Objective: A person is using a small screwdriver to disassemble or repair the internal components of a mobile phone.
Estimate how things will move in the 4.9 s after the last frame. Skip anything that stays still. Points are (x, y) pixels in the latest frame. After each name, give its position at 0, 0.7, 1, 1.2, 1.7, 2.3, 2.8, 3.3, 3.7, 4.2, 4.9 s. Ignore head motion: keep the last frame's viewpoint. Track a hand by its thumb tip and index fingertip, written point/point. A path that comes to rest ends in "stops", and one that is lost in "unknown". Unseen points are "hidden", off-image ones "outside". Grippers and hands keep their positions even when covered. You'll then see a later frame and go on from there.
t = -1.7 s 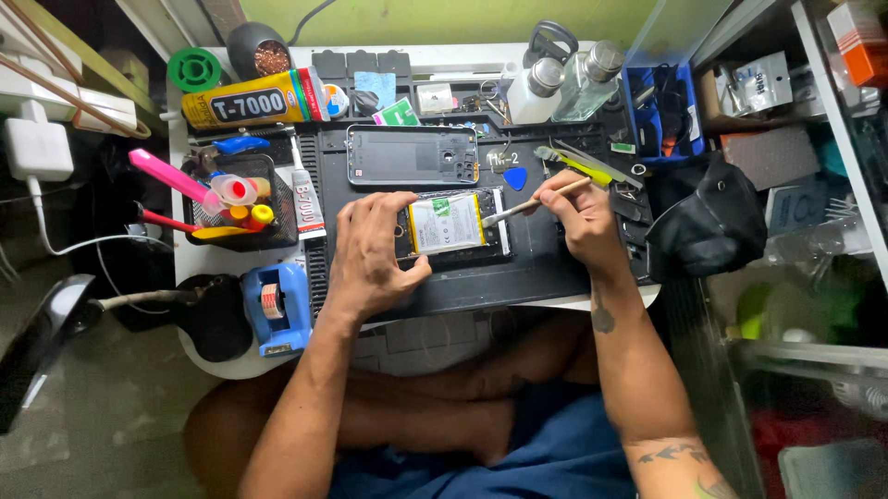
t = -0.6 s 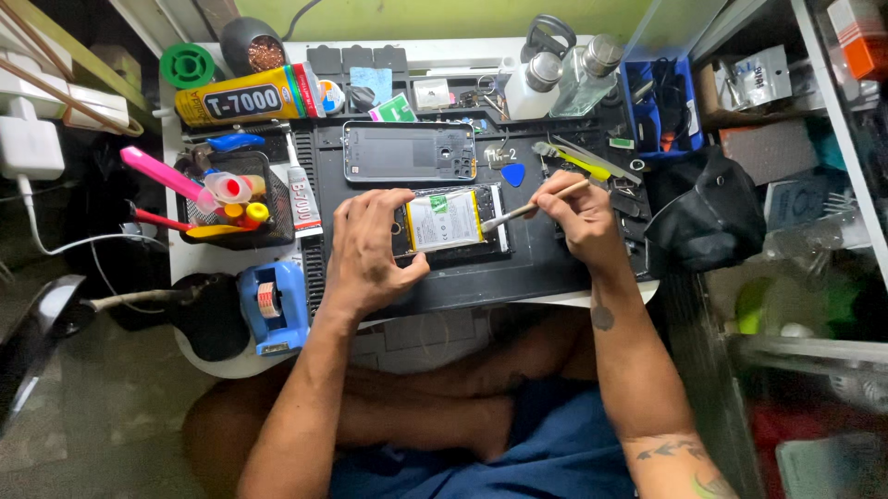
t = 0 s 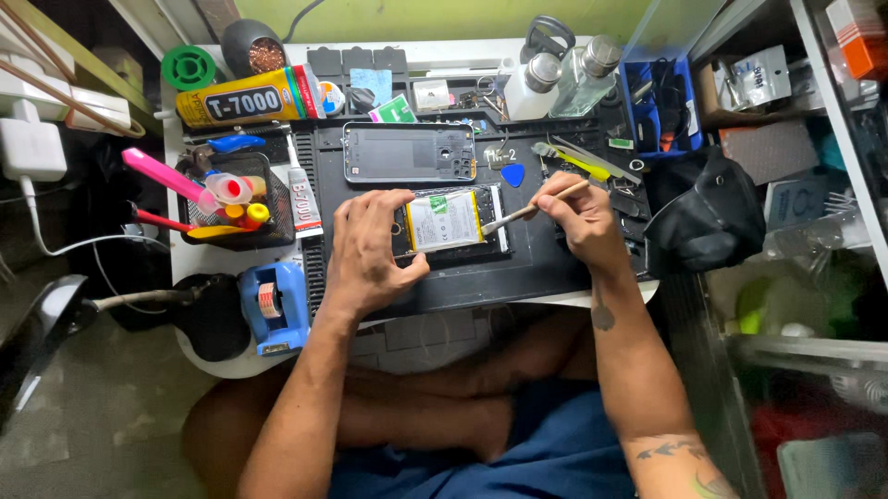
opened phone with exposed battery: (444, 220) (444, 220) (444, 222) (443, 222) (443, 221) (444, 222) (444, 223) (439, 224) (436, 217) (419, 204) (445, 215)
small wooden-handled brush: (536, 207) (544, 208) (554, 193) (549, 196) (547, 191) (539, 189) (552, 186) (555, 183) (585, 170) stops
left hand: (418, 259)/(412, 195) (418, 260)/(412, 195) (417, 260)/(411, 196) (417, 260)/(411, 196) (417, 260)/(411, 196) (418, 260)/(412, 196) (418, 264)/(406, 187) (417, 268)/(415, 206) (435, 228)/(400, 154) (456, 176)/(411, 134) (485, 228)/(475, 152)
right hand: (538, 198)/(535, 206) (546, 195)/(542, 206) (562, 181)/(556, 189) (555, 183)/(547, 194) (555, 179)/(547, 187) (547, 183)/(539, 186) (561, 178)/(551, 183) (568, 174)/(557, 178) (608, 164)/(596, 165) stops

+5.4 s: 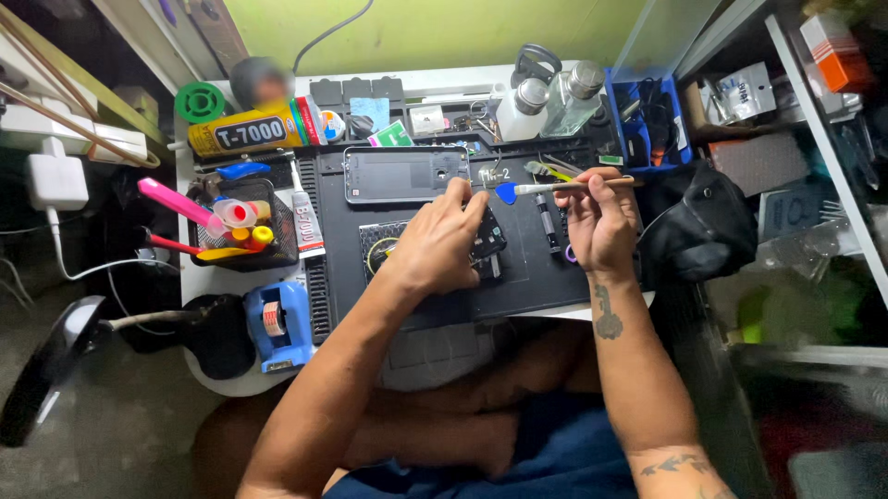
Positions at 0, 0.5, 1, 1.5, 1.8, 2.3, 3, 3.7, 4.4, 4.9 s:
small wooden-handled brush: (573, 186) (570, 187) (533, 204) (510, 215) (510, 223) (510, 212) (509, 220) (512, 216) (514, 235) (532, 235)
small black precision screwdriver: (547, 222) (547, 222) (547, 222) hidden hidden hidden hidden hidden hidden (522, 216)
left hand: (461, 272)/(479, 202) (438, 284)/(474, 222) (431, 285)/(420, 218) (435, 276)/(416, 208) (434, 276)/(418, 212) stops
right hand: (598, 178)/(584, 179) (590, 179)/(580, 179) (540, 198)/(538, 200) (513, 213)/(509, 209) (513, 217)/(510, 220) (515, 210)/(509, 209) (513, 217)/(506, 215) (519, 213)/(513, 212) (515, 232)/(513, 238) (531, 227)/(530, 234)

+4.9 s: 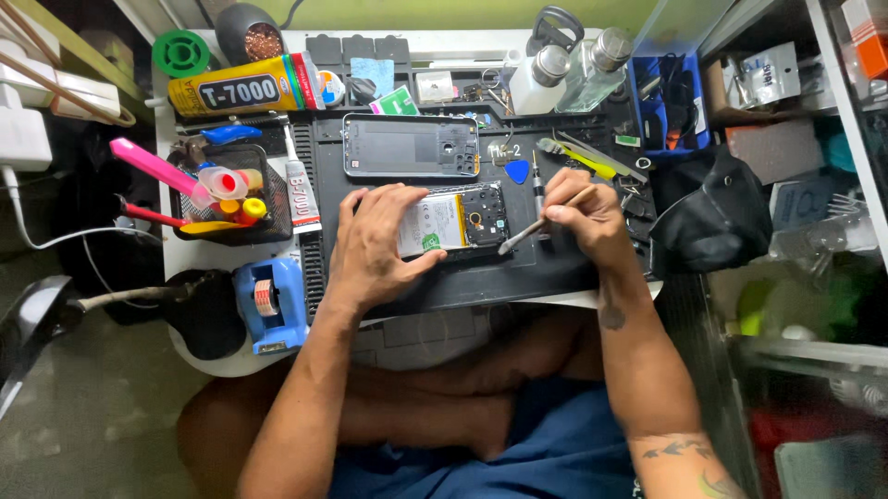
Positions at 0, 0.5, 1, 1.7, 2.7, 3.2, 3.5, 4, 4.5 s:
small wooden-handled brush: (547, 218) (562, 206) (557, 208) (563, 196) (558, 191) (537, 191) (527, 196) (604, 185) (588, 200)
small black precision screwdriver: (538, 197) (520, 202) stops
right hand: (546, 209)/(544, 216) (565, 194)/(560, 205) (555, 197)/(553, 208) (566, 184)/(560, 194) (562, 182)/(555, 191) (544, 190)/(538, 186) (527, 202)/(523, 192) (606, 175)/(616, 171) (589, 193)/(594, 188)

